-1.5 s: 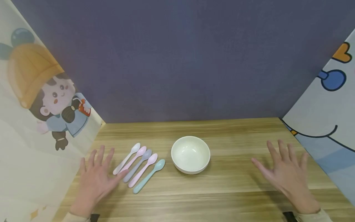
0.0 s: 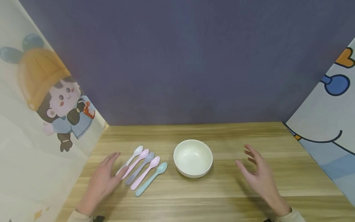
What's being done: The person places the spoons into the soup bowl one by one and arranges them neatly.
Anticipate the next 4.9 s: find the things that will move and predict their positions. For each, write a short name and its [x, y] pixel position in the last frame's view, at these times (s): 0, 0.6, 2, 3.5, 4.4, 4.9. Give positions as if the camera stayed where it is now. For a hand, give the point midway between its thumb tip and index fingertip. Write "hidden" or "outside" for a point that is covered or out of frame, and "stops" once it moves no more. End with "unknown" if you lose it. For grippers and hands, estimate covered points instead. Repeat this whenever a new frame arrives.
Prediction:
left hand: [123, 160] [124, 161] [124, 159] [127, 161] [130, 163] [130, 163]
right hand: [244, 154] [232, 158] [211, 164] [210, 165] [210, 163] [208, 162]

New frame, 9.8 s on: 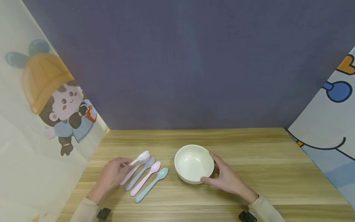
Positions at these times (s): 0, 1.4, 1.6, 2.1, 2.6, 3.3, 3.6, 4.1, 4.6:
white plastic spoon: [135, 162] [139, 163] [139, 163] [141, 164] [143, 165] [147, 165] [148, 165] [150, 165] [152, 165]
left hand: [131, 166] [136, 167] [136, 167] [138, 168] [139, 168] [145, 168] [145, 169] [148, 169] [149, 170]

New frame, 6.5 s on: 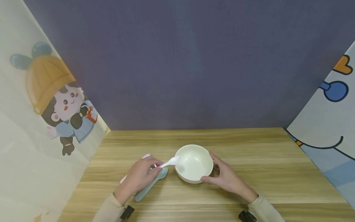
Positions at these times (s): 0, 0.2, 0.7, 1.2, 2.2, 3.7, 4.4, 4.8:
white plastic spoon: [165, 165] [166, 165] [170, 164] [172, 164] [179, 164] [188, 167] stops
left hand: [163, 168] [164, 169] [167, 168] [171, 168] [177, 166] [184, 168] [168, 168] [159, 170]

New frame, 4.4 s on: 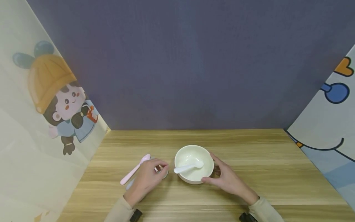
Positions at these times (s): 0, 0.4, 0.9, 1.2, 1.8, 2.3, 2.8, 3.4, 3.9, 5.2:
left hand: [169, 168] [159, 170] [156, 170] [156, 170] [153, 168] [146, 167] [142, 166] [136, 167] [136, 167] [136, 171]

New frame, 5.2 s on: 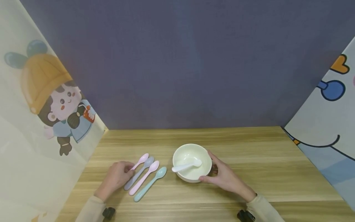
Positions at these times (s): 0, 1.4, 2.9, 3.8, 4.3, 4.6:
pink plastic spoon: [135, 167] [138, 164] [142, 162] [148, 162] [150, 162] [151, 161]
left hand: [135, 171] [136, 168] [139, 166] [144, 166] [146, 166] [148, 164]

